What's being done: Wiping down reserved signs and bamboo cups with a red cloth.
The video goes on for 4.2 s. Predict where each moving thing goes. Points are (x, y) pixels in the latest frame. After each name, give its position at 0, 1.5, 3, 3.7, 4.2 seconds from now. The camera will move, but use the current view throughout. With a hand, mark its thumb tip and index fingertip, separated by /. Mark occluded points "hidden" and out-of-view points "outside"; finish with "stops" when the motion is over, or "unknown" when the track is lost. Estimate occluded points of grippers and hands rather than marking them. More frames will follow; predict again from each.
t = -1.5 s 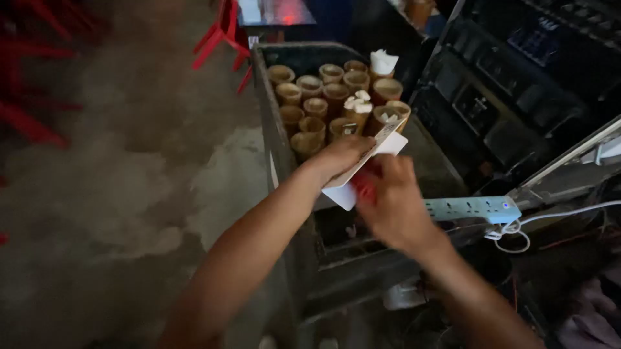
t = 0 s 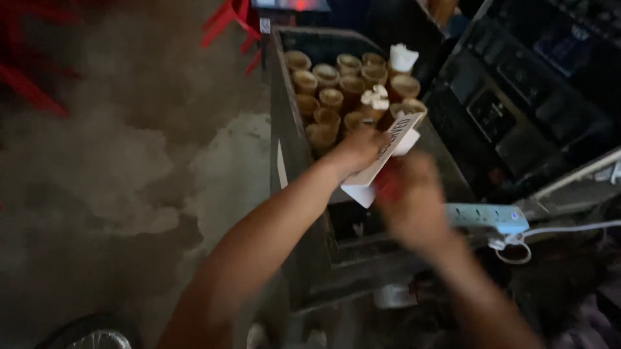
red cloth: (387, 182) (437, 123) (417, 161) (382, 203) (531, 94)
white reserved sign: (384, 158) (405, 127) (397, 157) (378, 111) (392, 136)
left hand: (392, 133)/(389, 149) (399, 124)/(401, 102) (398, 123)/(415, 135) (368, 100)/(376, 102) (383, 110)/(404, 114)
right hand: (384, 189)/(387, 168) (432, 109)/(420, 112) (418, 176)/(416, 141) (380, 188)/(379, 166) (581, 87)/(565, 72)

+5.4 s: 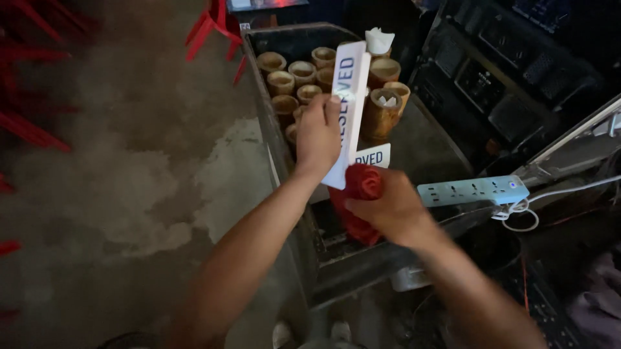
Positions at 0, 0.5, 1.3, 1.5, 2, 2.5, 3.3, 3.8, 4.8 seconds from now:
red cloth: (359, 199) (431, 139) (407, 130) (408, 128) (406, 126) (461, 105) (417, 102) (397, 112) (386, 130)
white reserved sign: (346, 113) (375, 149) (330, 179) stops
white reserved sign: hidden hidden hidden hidden (358, 225) (383, 155) (377, 136) (382, 119) (385, 140)
left hand: (335, 101)/(335, 100) (369, 152)/(358, 136) (377, 213)/(372, 208) (377, 217)/(370, 210) (386, 222)/(373, 213) (381, 154)/(373, 159) (373, 120)/(382, 126) (358, 109)/(376, 118) (376, 138)/(382, 147)
right hand: (350, 204)/(348, 185) (425, 132)/(422, 122) (406, 125)/(405, 113) (407, 123)/(407, 112) (406, 118)/(405, 104) (459, 106)/(468, 89) (389, 111)/(391, 87) (387, 125)/(378, 97) (390, 142)/(377, 108)

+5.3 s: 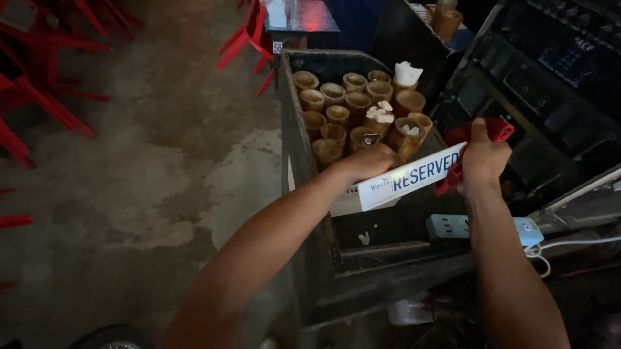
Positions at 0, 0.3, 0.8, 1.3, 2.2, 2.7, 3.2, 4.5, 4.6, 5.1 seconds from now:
red cloth: (474, 145) (471, 148) (471, 149) (420, 142) (379, 170) (392, 152) (465, 113) (442, 145) (435, 131) (430, 181)
white reserved sign: (411, 176) (404, 176) (400, 165) (413, 141) (409, 133) (402, 127) (404, 152) (412, 155) (412, 151) (394, 202)
left hand: (401, 162)/(396, 178) (406, 155)/(402, 174) (406, 157)/(405, 173) (411, 123)/(415, 139) (392, 125)/(399, 137) (397, 124)/(403, 141) (408, 135)/(414, 149) (409, 141)/(410, 158) (411, 139)/(412, 154) (402, 180)/(404, 198)
right hand: (476, 119)/(467, 133) (471, 123)/(466, 134) (464, 129)/(469, 131) (406, 145)/(405, 118) (377, 194)/(375, 136) (388, 163)/(395, 125) (450, 101)/(463, 93) (433, 131)/(443, 120) (421, 127)/(461, 114) (405, 192)/(438, 138)

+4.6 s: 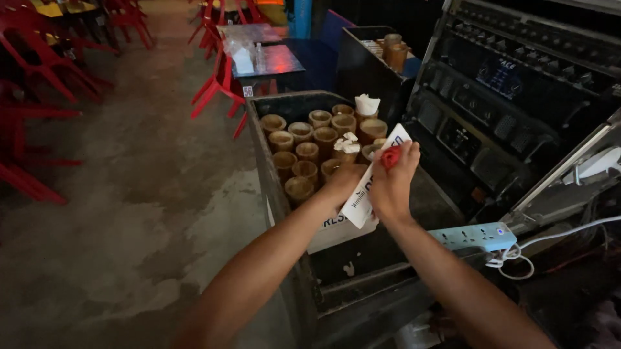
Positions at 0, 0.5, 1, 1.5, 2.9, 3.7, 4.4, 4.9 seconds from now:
red cloth: (391, 157) (391, 202) (385, 199) (393, 185) (356, 224) (407, 162) (339, 252) (344, 203)
white reserved sign: (376, 176) (365, 227) (355, 229) (357, 226) (357, 206) (357, 213) (358, 189) (353, 197)
left hand: (373, 166)/(377, 179) (369, 205)/(374, 221) (359, 206)/(368, 222) (357, 210)/(366, 225) (343, 196)/(356, 206) (351, 198)/(366, 216) (338, 190)/(355, 198) (335, 187)/(357, 201)
right hand: (379, 155)/(411, 140) (372, 216)/(389, 164) (360, 197)/(384, 155) (380, 194)/(399, 149) (338, 236)/(332, 191) (386, 150)/(391, 142) (329, 245)/(345, 199) (336, 216)/(331, 173)

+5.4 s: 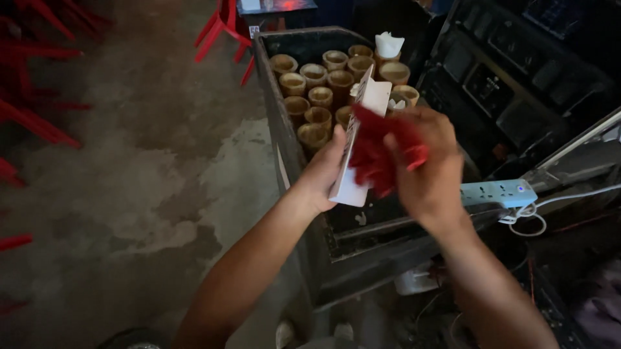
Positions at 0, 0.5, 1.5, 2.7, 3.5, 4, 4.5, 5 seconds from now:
red cloth: (383, 150) (368, 161) (347, 186) (339, 193) (437, 104) (447, 139) (408, 168) (361, 213)
white reserved sign: (361, 138) (356, 158) (343, 118) (335, 109) (376, 141) (378, 182) (370, 187) (369, 162)
left hand: (337, 127)/(379, 134) (355, 138)/(376, 145) (336, 137)/(345, 119) (319, 124)/(336, 104) (387, 174)/(379, 123) (384, 171)/(387, 159) (381, 170)/(392, 166) (363, 149)/(380, 156)
right hand: (392, 138)/(396, 120) (369, 184)/(352, 150) (331, 198)/(342, 155) (352, 210)/(347, 164) (441, 99)/(441, 80) (471, 149)/(476, 106) (400, 194)/(391, 161) (365, 259)/(347, 223)

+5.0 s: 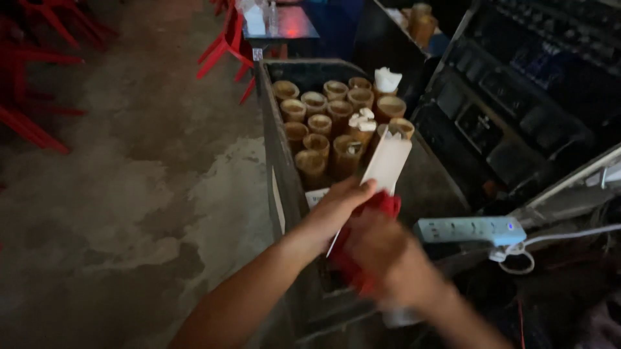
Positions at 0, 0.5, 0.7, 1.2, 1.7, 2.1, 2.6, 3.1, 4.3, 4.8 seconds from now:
red cloth: (364, 240) (383, 189) (356, 237) (397, 201) (356, 218) (343, 197) (351, 233) (467, 190) (459, 185) (466, 176)
white reserved sign: (374, 189) (354, 200) (355, 192) (358, 231) (360, 202) (349, 198) (344, 196) (373, 198) (399, 186) (418, 187)
left hand: (369, 176)/(384, 184) (361, 186)/(373, 186) (355, 181)/(370, 183) (371, 205)/(385, 201) (356, 182)/(376, 193) (357, 178)/(373, 191) (346, 182)/(368, 188) (372, 177)/(388, 171) (374, 195)/(389, 178) (398, 205)/(394, 199)
right hand: (366, 288)/(350, 250) (377, 196)/(380, 161) (352, 294)/(345, 230) (370, 221)/(369, 203) (342, 266)/(332, 229) (347, 227)/(325, 190) (349, 268)/(341, 269) (460, 188)/(472, 166) (462, 131)/(443, 145) (450, 160)/(450, 149)

